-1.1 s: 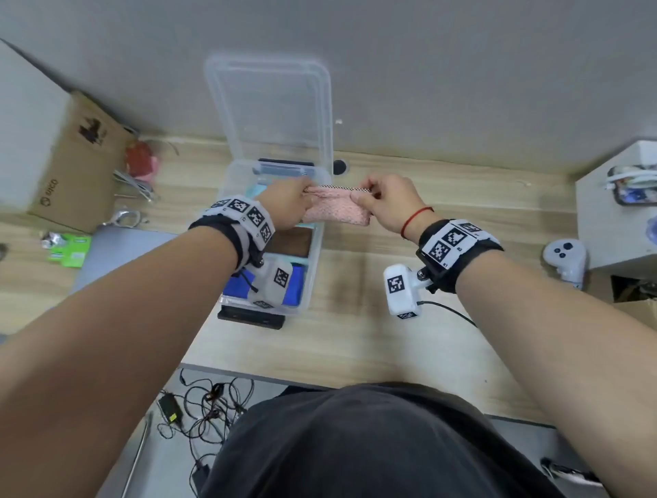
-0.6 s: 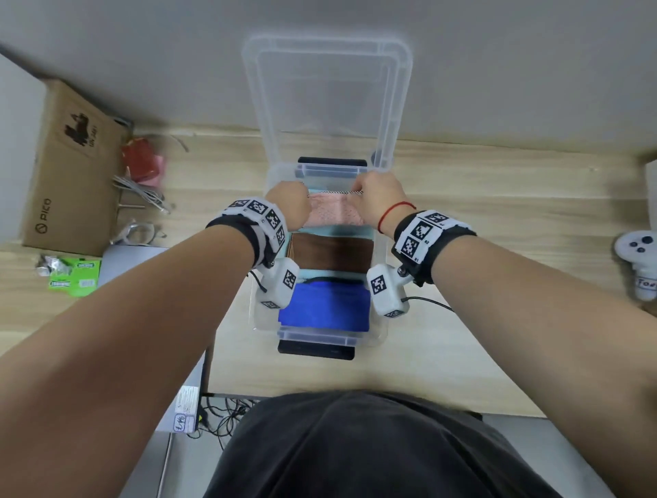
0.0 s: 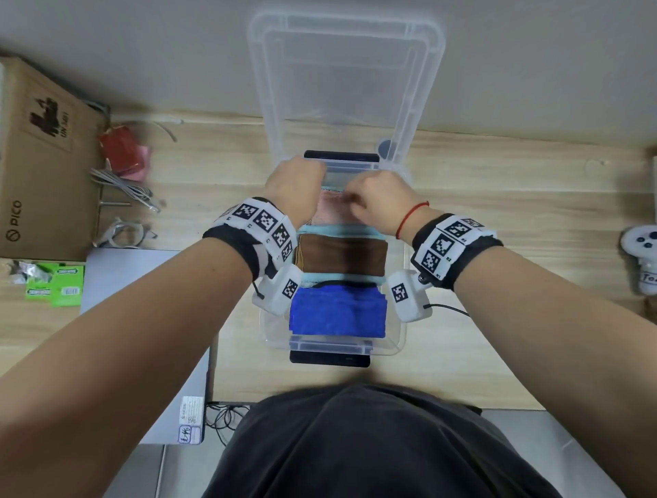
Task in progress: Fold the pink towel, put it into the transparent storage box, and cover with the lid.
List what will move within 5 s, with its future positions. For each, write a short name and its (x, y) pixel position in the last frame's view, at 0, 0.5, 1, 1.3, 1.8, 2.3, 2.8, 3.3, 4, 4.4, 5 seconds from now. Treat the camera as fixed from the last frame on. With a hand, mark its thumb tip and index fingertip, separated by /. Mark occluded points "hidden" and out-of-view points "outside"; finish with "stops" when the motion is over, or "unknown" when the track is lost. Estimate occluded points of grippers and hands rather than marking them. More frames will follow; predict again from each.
folded pink towel: (335, 209) (344, 207) (344, 207) (344, 207) (344, 207) (344, 207) (355, 203) (414, 243) (414, 246) (414, 245) hidden
transparent box lid: (344, 90) (343, 87) (343, 106) (367, 171) (355, 292) (344, 273) (344, 255) (374, 262) (385, 266) (384, 266) (367, 266)
transparent storage box with black latches: (338, 259) (338, 259) (338, 259) (338, 259) (338, 259) (338, 259) (341, 252) (369, 260) (375, 263) (374, 264) (365, 264)
left hand: (307, 190)/(316, 183) (301, 180)/(315, 183) (280, 132)/(267, 167) (260, 143)/(275, 175) (278, 337)/(277, 350) (276, 295)/(258, 277) (278, 229)/(273, 201) (346, 201)/(372, 179) (388, 266)/(378, 179) (388, 266)/(380, 176) (301, 267)/(236, 222)
right hand: (356, 199)/(352, 198) (390, 133)/(409, 118) (423, 91)/(430, 94) (443, 193)/(449, 184) (444, 312)/(415, 317) (421, 286)/(402, 265) (401, 221)/(416, 179) (445, 228)/(468, 198) (444, 238)/(459, 218) (440, 234)/(461, 220) (337, 293)/(322, 208)

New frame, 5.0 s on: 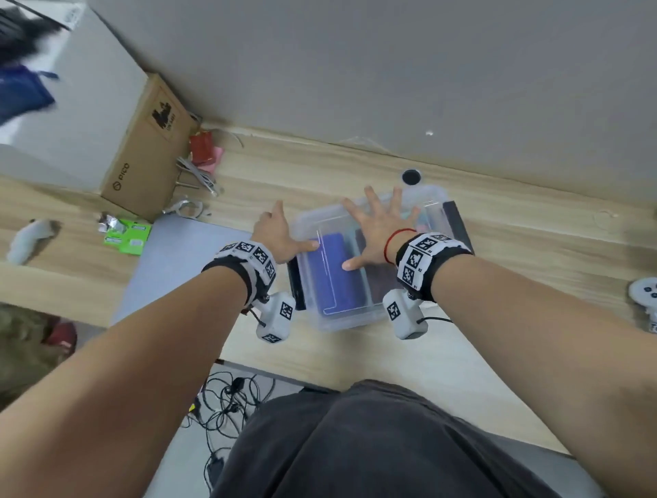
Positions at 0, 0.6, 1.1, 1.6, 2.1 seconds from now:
folded pink towel: hidden hidden hidden (399, 238) (376, 192)
transparent box lid: (376, 255) (374, 246) (373, 245) (359, 223) (341, 170)
transparent storage box with black latches: (376, 260) (377, 250) (375, 249) (360, 230) (343, 181)
left hand: (320, 243)/(277, 200) (305, 248)/(291, 249) (295, 246)/(296, 244) (338, 205)/(285, 182) (322, 174)/(297, 128)
right hand: (345, 269)/(346, 199) (331, 255)/(346, 187) (339, 249)/(351, 186) (410, 215)/(433, 230) (381, 177)/(406, 190)

